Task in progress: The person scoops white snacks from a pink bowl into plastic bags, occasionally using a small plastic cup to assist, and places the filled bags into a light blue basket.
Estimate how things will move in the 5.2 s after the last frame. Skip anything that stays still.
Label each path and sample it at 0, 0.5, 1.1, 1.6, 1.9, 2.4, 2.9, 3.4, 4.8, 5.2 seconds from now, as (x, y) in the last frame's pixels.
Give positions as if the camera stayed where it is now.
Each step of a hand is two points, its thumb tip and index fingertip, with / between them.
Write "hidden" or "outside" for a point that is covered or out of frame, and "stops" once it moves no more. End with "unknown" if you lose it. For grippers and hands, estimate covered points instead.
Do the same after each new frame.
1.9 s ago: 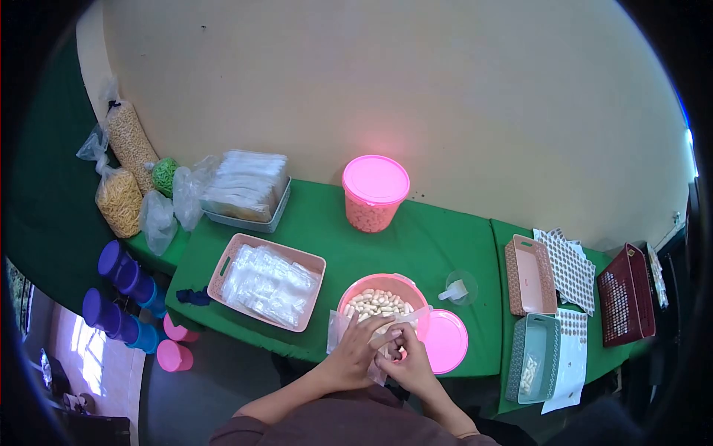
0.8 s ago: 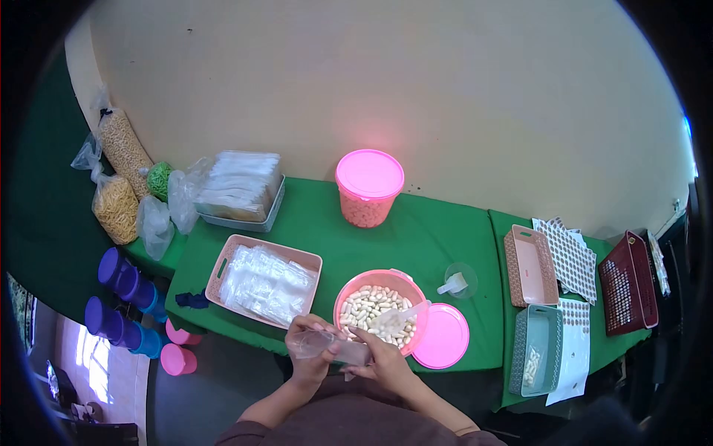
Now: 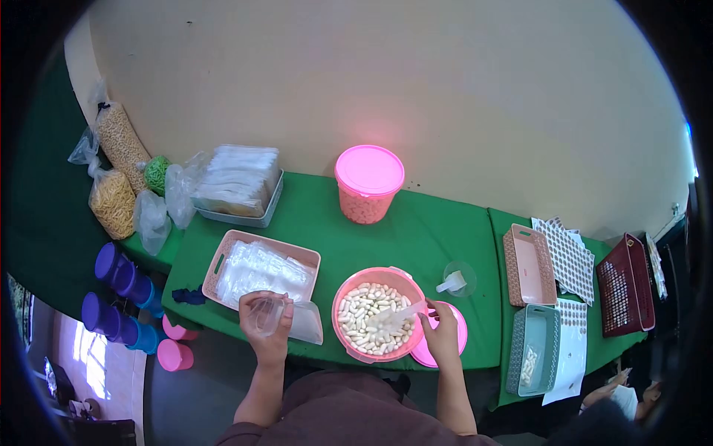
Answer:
clear plastic scoop: (398, 317) (393, 323) (419, 306) (380, 293) (374, 305) (365, 310) (397, 301) (407, 317) (368, 312) (390, 308)
small clear zip bag: (287, 318) (300, 321) (297, 322) (298, 319) (298, 312) (307, 315) (342, 317) (353, 322) (338, 311) (334, 311)
left hand: (291, 307)/(264, 297) (301, 310)/(276, 296) (306, 313)/(282, 296) (305, 312)/(282, 296) (307, 309)/(285, 292) (320, 310)/(300, 290) (352, 320)/(345, 296) (378, 332)/(378, 303) (342, 308)/(332, 291) (342, 309)/(327, 289)
right hand: (421, 317)/(429, 300) (403, 326)/(410, 313) (420, 296)/(419, 293) (386, 281)/(384, 285) (381, 291)/(378, 290) (384, 290)/(377, 294) (437, 280)/(426, 285) (419, 314)/(425, 304) (391, 293)/(383, 300) (431, 291)/(419, 296)

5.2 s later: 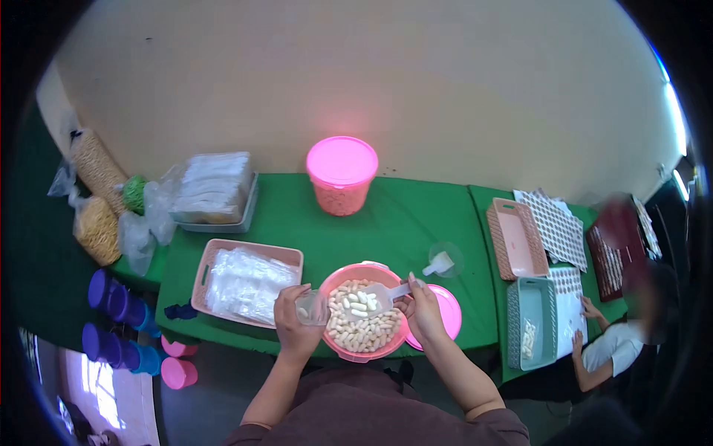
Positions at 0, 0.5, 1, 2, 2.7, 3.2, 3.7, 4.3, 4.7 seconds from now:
clear plastic scoop: (377, 298) (394, 307) (392, 296) hidden (370, 311) stops
small clear zip bag: (312, 309) (364, 305) (367, 295) (394, 321) (548, 310) (538, 330) stops
small clear zip bag: hidden hidden hidden hidden hidden (272, 260) (347, 327) (358, 328) (353, 325)
left hand: (326, 305)/(306, 287) (369, 319)/(368, 289) (364, 311)/(350, 279) (366, 310)/(368, 301) (274, 303)/(260, 288) (263, 283)/(259, 282) (341, 324)/(333, 307) (358, 333)/(349, 330) (360, 341)/(353, 343)
right hand: (415, 276)/(403, 283) (425, 289)/(424, 286) (418, 289)/(425, 281) (386, 311)/(378, 307) (549, 307)/(553, 306) (494, 293)/(497, 285) (366, 324)/(361, 321) (376, 336)/(384, 315) (386, 353)/(384, 321)

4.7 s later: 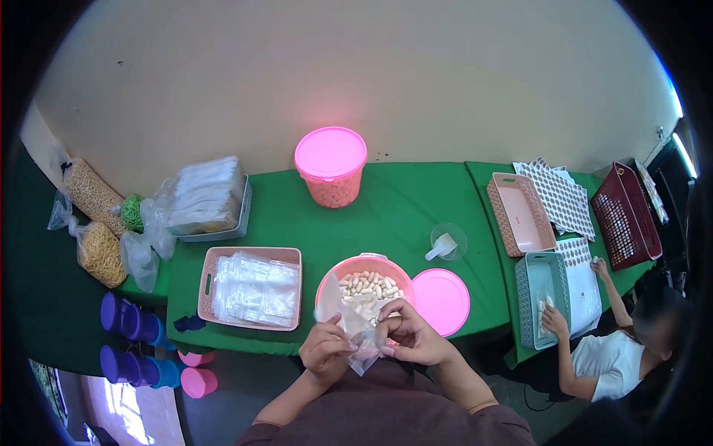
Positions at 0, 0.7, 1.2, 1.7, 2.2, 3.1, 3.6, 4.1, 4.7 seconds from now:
clear plastic scoop: (372, 304) (372, 304) (370, 305) (370, 281) (368, 295) (385, 290) (387, 292) (393, 294) (365, 303)
small clear zip bag: (350, 324) (340, 322) (285, 327) (313, 318) (309, 323) (287, 326) (328, 322) (322, 307) (304, 297)
left hand: (359, 340)/(351, 343) (373, 341)/(380, 331) (310, 312)/(286, 309) (331, 318)/(312, 303) (329, 320)/(308, 303) (327, 318)/(311, 290) (379, 324)/(362, 288) (345, 300)/(323, 280) (326, 298)/(306, 276)
right hand: (386, 351)/(380, 317) (377, 340)/(378, 311) (382, 310)/(384, 284) (389, 295)/(384, 286) (367, 304)/(372, 302) (395, 289)/(399, 284) (409, 278)/(404, 255) (403, 274)/(397, 273) (378, 281)/(371, 285)

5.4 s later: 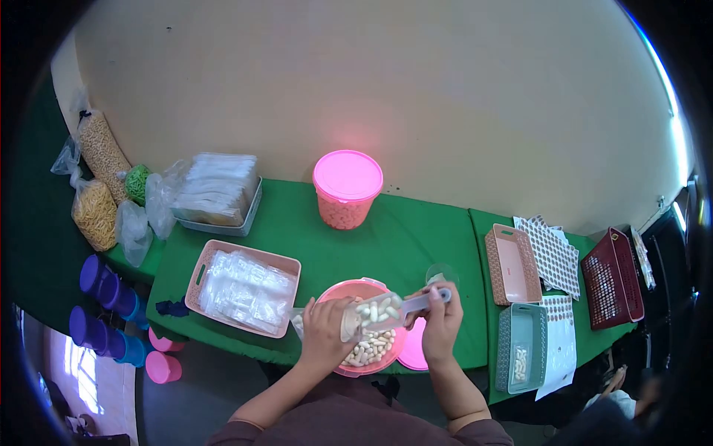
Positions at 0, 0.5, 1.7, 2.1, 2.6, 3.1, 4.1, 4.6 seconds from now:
clear plastic scoop: (396, 307) (387, 312) (379, 327) stops
small clear zip bag: (328, 320) (312, 306) (494, 300) (525, 356) (520, 352) stops
small clear zip bag: hidden hidden hidden (261, 291) (350, 309) (337, 334) (350, 339) (347, 362)
left hand: (360, 329)/(351, 300) (315, 311)/(305, 289) (280, 291)/(275, 281) (269, 302)/(259, 291) (325, 330)/(323, 326) (335, 348)/(328, 344) (372, 376)/(376, 351) (365, 370)/(356, 347)
right hand: (438, 287)/(428, 290) (406, 305)/(403, 302) (527, 304)/(522, 297) (522, 342)/(527, 343) (431, 326)/(430, 313) (386, 354)/(390, 339) (366, 369)/(377, 369) (357, 362)/(372, 364)

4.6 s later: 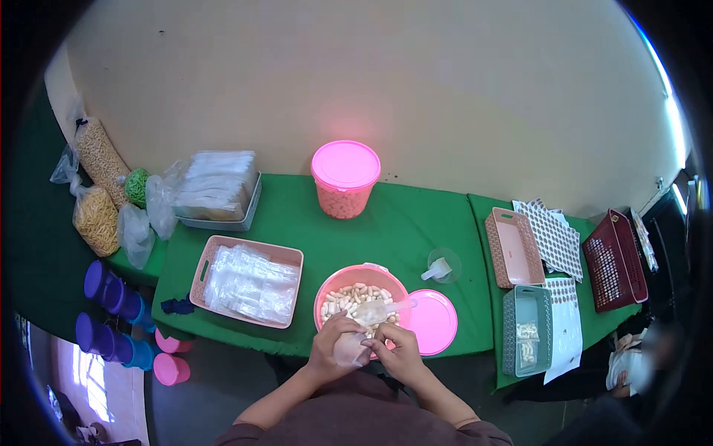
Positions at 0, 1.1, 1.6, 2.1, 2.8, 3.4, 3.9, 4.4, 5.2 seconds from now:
clear plastic scoop: (383, 309) (383, 309) (376, 307) (363, 312) (357, 306) (385, 311) (391, 297) (396, 299) (366, 314)
small clear zip bag: (352, 346) (309, 341) (263, 322) (312, 317) (314, 316) (317, 322) (321, 320) (322, 319) (288, 301)
left hand: (371, 353)/(361, 329) (259, 315)/(258, 286) (266, 307)/(241, 292) (330, 320)/(314, 297) (331, 319)/(311, 297) (364, 334)/(368, 296) (369, 325)/(364, 281) (370, 323)/(365, 280) (304, 290)/(284, 265)
right hand: (363, 345)/(377, 347) (339, 360)/(334, 325) (393, 314)/(396, 303) (364, 313)/(368, 312) (378, 306)/(377, 305) (405, 307)/(405, 295) (417, 286)/(412, 278) (428, 283)/(417, 283) (372, 297)/(367, 304)

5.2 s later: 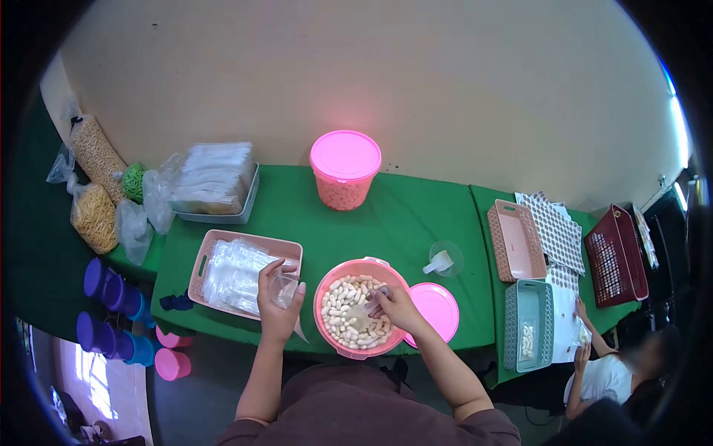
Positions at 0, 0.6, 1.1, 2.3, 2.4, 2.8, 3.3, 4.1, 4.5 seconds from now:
clear plastic scoop: (367, 310) (356, 298) (386, 301) (357, 308) (358, 307) (374, 296) (388, 299) (380, 304) (380, 304)
small clear zip bag: (286, 299) (292, 298) (323, 313) (308, 310) (306, 309) (308, 320) (299, 316) (348, 338) (351, 355)
left hand: (303, 287)/(282, 262) (309, 294)/(295, 270) (356, 329)/(356, 290) (323, 313)/(312, 287) (322, 312)/(309, 286) (336, 324)/(328, 291) (325, 316)/(293, 288) (341, 322)/(341, 312) (338, 320)/(344, 318)
right hand: (373, 292)/(368, 299) (385, 280)/(374, 283) (415, 282)/(405, 283) (380, 290)/(370, 296) (385, 288)/(375, 293) (419, 278)/(404, 282) (407, 297)/(400, 293) (354, 327)/(351, 325) (370, 324)/(364, 325)

